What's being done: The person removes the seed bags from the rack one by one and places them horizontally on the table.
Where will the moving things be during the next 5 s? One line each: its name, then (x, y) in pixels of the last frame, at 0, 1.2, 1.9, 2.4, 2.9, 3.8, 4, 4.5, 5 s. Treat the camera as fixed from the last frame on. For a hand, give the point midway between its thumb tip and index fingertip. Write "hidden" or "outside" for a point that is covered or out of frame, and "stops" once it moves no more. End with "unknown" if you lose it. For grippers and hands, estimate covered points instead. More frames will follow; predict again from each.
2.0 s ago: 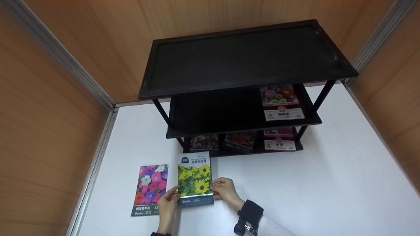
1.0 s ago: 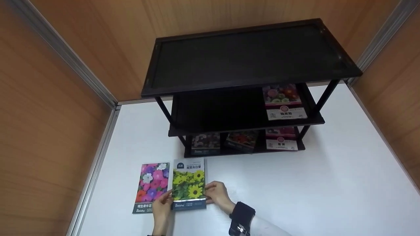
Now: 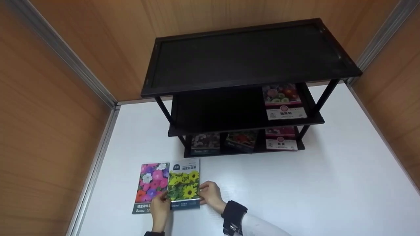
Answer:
left hand: (164, 197) (164, 197) (166, 193) (176, 186) (188, 177) (213, 159) (221, 155) (234, 149) (247, 139)
right hand: (195, 191) (195, 192) (199, 191) (206, 185) (217, 178) (245, 162) (251, 158) (263, 153) (276, 139)

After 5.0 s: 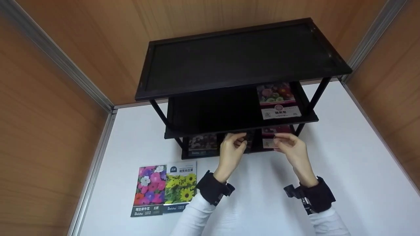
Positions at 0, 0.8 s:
left hand: (243, 139) (258, 123)
right hand: (271, 138) (291, 117)

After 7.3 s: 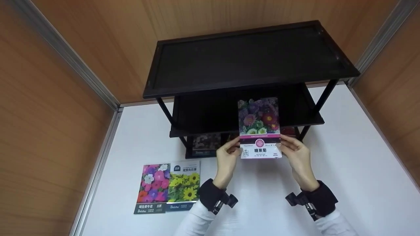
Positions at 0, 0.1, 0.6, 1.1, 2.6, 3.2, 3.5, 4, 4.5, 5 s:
multicolored aster seed bag with pink stripe: (259, 128) (259, 128) (258, 130) (255, 135) (244, 147) (241, 153) (241, 155) (238, 156) (233, 159) (226, 162)
left hand: (237, 144) (237, 143) (237, 144) (233, 148) (223, 164) (221, 167) (221, 168) (218, 172) (212, 175) (206, 178)
right hand: (279, 142) (278, 143) (277, 146) (273, 150) (260, 160) (258, 167) (257, 169) (255, 168) (249, 169) (242, 172)

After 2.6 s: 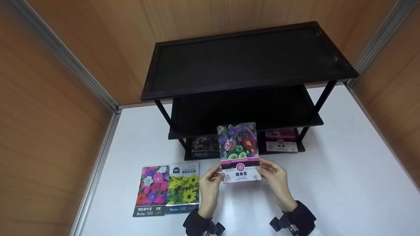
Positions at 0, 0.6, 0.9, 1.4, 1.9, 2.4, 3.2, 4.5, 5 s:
multicolored aster seed bag with pink stripe: (239, 152) (237, 156) (236, 158) (234, 160) (229, 163) (222, 166) (219, 171) (214, 178) (214, 180)
left hand: (218, 170) (216, 172) (217, 173) (214, 176) (209, 179) (203, 182) (200, 184) (196, 192) (194, 194)
right hand: (255, 164) (254, 169) (253, 171) (250, 172) (244, 173) (238, 176) (233, 179) (227, 186) (226, 188)

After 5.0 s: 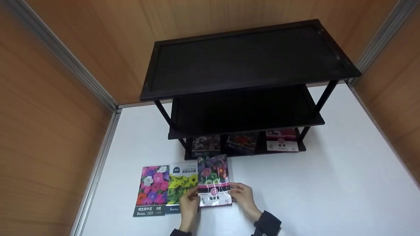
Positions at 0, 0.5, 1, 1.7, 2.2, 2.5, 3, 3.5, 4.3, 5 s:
left hand: (194, 194) (194, 195) (194, 195) (196, 196) (196, 196) (196, 195) (195, 194) (195, 180) (193, 163) (193, 154)
right hand: (226, 189) (226, 190) (225, 191) (225, 193) (226, 192) (226, 192) (228, 191) (225, 184) (223, 164) (221, 152)

